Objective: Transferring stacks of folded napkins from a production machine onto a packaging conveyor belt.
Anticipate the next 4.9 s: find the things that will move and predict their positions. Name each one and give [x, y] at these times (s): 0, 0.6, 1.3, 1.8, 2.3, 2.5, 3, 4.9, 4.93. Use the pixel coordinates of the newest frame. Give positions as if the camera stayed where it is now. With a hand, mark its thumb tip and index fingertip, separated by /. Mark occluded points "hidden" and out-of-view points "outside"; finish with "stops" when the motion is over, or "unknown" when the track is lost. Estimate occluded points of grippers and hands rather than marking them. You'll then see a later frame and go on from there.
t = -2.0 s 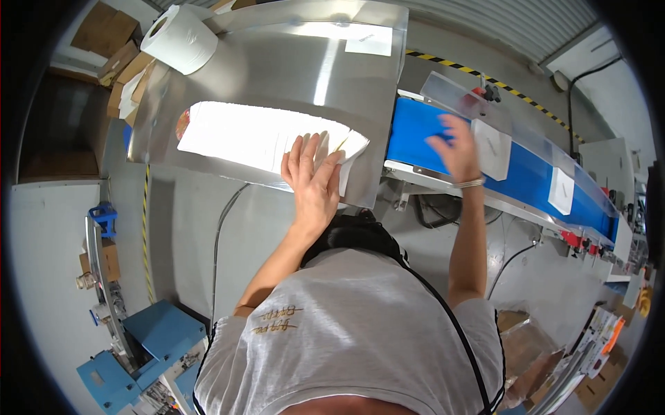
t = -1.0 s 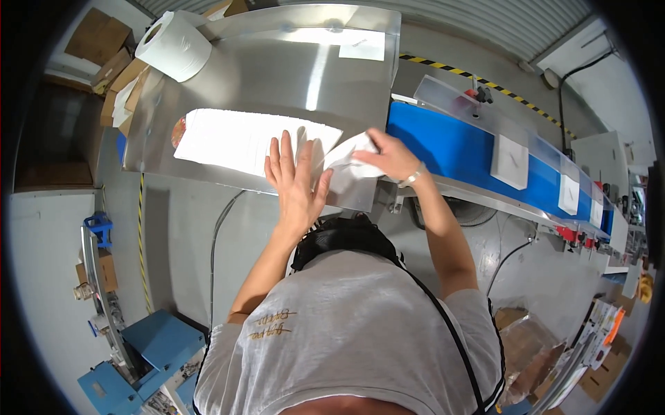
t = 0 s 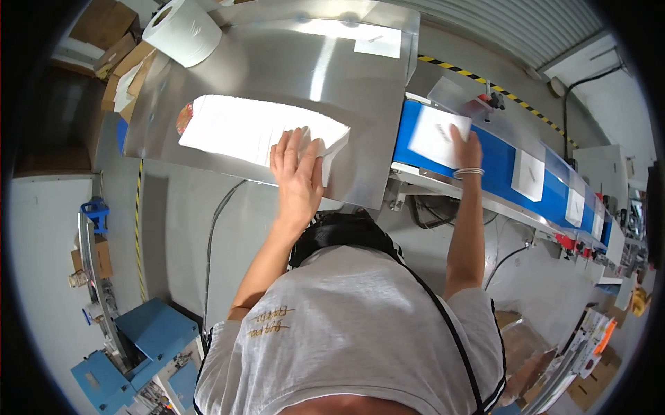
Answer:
white napkin stack: [439, 136] [570, 197] [570, 197] [570, 197] [570, 197] [570, 197] hidden hidden hidden
white napkin stack: hidden [365, 151] [571, 201] [571, 201] [571, 201] [571, 201] [571, 201] hidden hidden
white napkin stack: hidden hidden [332, 144] [464, 142] [524, 172] [524, 172] [524, 172] hidden hidden
white napkin stack: hidden hidden hidden hidden [329, 139] [425, 129] [592, 217] stops
white napkin stack: hidden hidden hidden hidden hidden hidden [289, 134] [567, 201] [567, 201]
white napkin stack: hidden hidden hidden hidden hidden hidden hidden [284, 139] [313, 136]
left hand: [316, 161]/[317, 143] [313, 158]/[307, 135] [312, 157]/[309, 137] [301, 153]/[304, 137] [297, 153]/[289, 131] [290, 152]/[290, 134] [292, 152]/[293, 133] [268, 143]/[267, 125] [267, 143]/[266, 126]
right hand: [448, 128]/[459, 133] [375, 135]/[381, 130] [343, 146]/[342, 126] [445, 131]/[462, 119] [362, 135]/[363, 125] [439, 126]/[446, 126] [328, 147]/[326, 119] [345, 129]/[349, 121] [365, 125]/[370, 121]

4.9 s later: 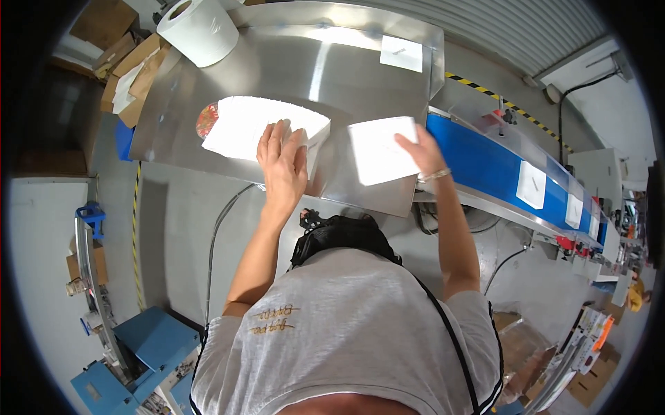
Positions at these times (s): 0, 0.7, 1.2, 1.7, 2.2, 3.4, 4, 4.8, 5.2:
white napkin stack: [383, 150] [572, 210] [572, 210] [572, 210] [572, 210] hidden hidden hidden hidden
white napkin stack: hidden [331, 141] [465, 147] [522, 176] [522, 176] [522, 176] hidden hidden hidden
white napkin stack: hidden hidden [279, 123] [318, 136] [570, 205] [570, 205] [570, 205] hidden hidden
white napkin stack: hidden hidden hidden hidden [303, 127] [577, 208] stops
white napkin stack: hidden hidden hidden hidden hidden [267, 118] [453, 145] [509, 162] [509, 162]
white napkin stack: hidden hidden hidden hidden hidden hidden hidden [396, 128] [528, 152]
left hand: [300, 151]/[300, 133] [308, 152]/[304, 129] [293, 146]/[298, 132] [290, 145]/[283, 122] [284, 146]/[290, 131] [283, 146]/[286, 129] [267, 139]/[270, 122] [255, 137]/[257, 120] [256, 140]/[262, 128]
right hand: [393, 136]/[395, 132] [338, 150]/[339, 127] [462, 136]/[478, 131] [349, 135]/[353, 128] [433, 137]/[449, 121] [307, 137]/[304, 114] [467, 141]/[487, 138] [425, 125]/[431, 129] [360, 136]/[364, 108]

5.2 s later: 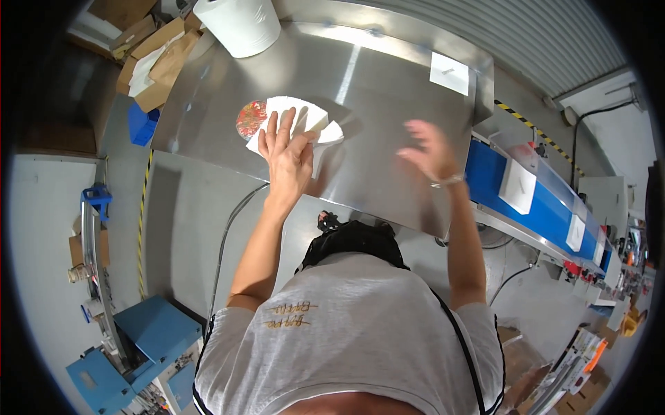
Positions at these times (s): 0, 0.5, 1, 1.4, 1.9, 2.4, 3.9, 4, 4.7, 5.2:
white napkin stack: [328, 135] [417, 151] [517, 181] [517, 181] [517, 181] [517, 181] hidden hidden hidden hidden
white napkin stack: hidden hidden [319, 131] [371, 146] [508, 179] [508, 179] hidden hidden hidden hidden
white napkin stack: hidden hidden hidden hidden [316, 131] [597, 248] [597, 248] [597, 248] [597, 248] hidden
white napkin stack: hidden hidden hidden hidden hidden [358, 140] [577, 229] stops
white napkin stack: hidden hidden hidden hidden hidden hidden [479, 171] [505, 182] [599, 290] [599, 290]
white napkin stack: hidden hidden hidden hidden hidden hidden [327, 135] [368, 152] [478, 203] [561, 215]
left hand: [304, 146]/[313, 134] [295, 136]/[297, 117] [298, 140]/[305, 129] [291, 136]/[290, 115] [291, 137]/[297, 124] [282, 136]/[277, 114] [301, 140]/[300, 128] [330, 151]/[332, 139] [419, 187]/[423, 175] [419, 189]/[426, 164]
right hand: [406, 153]/[414, 126] [435, 142]/[440, 144] [379, 147]/[384, 119] [388, 135]/[392, 134] [445, 149]/[462, 131] [368, 132]/[370, 126] [466, 156]/[468, 156] [499, 169]/[502, 170] [428, 191]/[431, 178] [510, 172]/[512, 175]

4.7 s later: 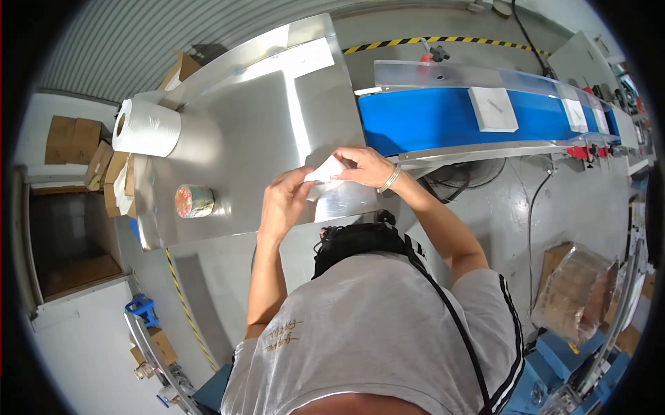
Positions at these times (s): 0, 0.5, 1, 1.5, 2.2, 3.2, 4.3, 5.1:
white napkin stack: [326, 174] [450, 112] [550, 186] [550, 186] [550, 186] hidden hidden hidden
left hand: [312, 183]/[310, 170] [329, 180]/[322, 156] [328, 165]/[331, 161] [343, 160]/[346, 157] [399, 365]/[403, 363] outside unknown
right hand: [336, 177]/[334, 163] [432, 100]/[440, 101] [447, 189]/[463, 187] [364, 278]/[365, 279] [354, 330]/[353, 327] [337, 357]/[335, 353] [372, 387]/[369, 384] [370, 378]/[369, 377]

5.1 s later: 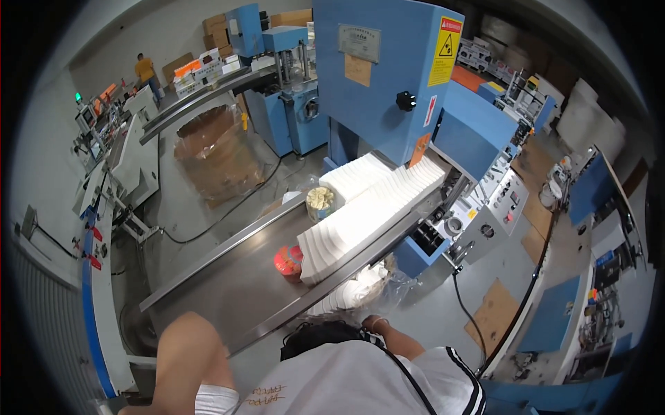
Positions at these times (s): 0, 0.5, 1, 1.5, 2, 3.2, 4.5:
red cylindrical can: [289, 262] [289, 262] [289, 262] [289, 262] [289, 263] [290, 278] [292, 279]
right hand: [365, 329]/[367, 328] [362, 327]/[365, 329] [365, 330]/[367, 329] [361, 327]/[365, 330] [376, 327]/[375, 327] [310, 281]/[302, 271] [320, 299]/[337, 299]

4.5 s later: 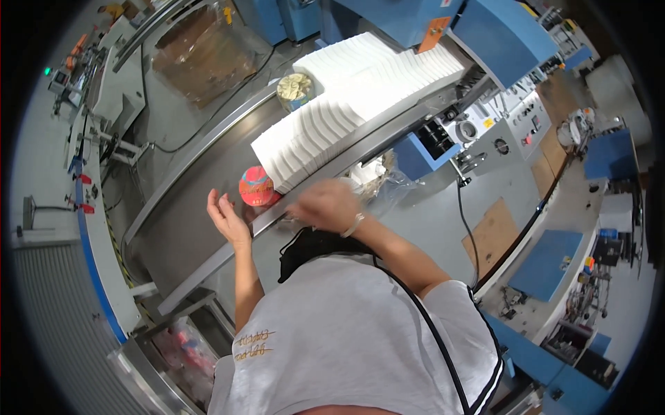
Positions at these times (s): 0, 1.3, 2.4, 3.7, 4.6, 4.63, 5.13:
red cylindrical can: [259, 187] [251, 194] [256, 190] [252, 193] [200, 166] [199, 167] [206, 170]
left hand: [221, 199]/[213, 190] [232, 217]/[215, 211] [240, 208]/[225, 198] [273, 208]/[237, 188] [233, 180]/[214, 161] [241, 182]/[222, 161] [280, 196]/[258, 164]
right hand: [293, 210]/[313, 210] [357, 135]/[358, 121] [345, 146]/[343, 127] [271, 214]/[251, 186] [286, 190]/[274, 174] [286, 190]/[274, 174] [358, 157]/[357, 147]

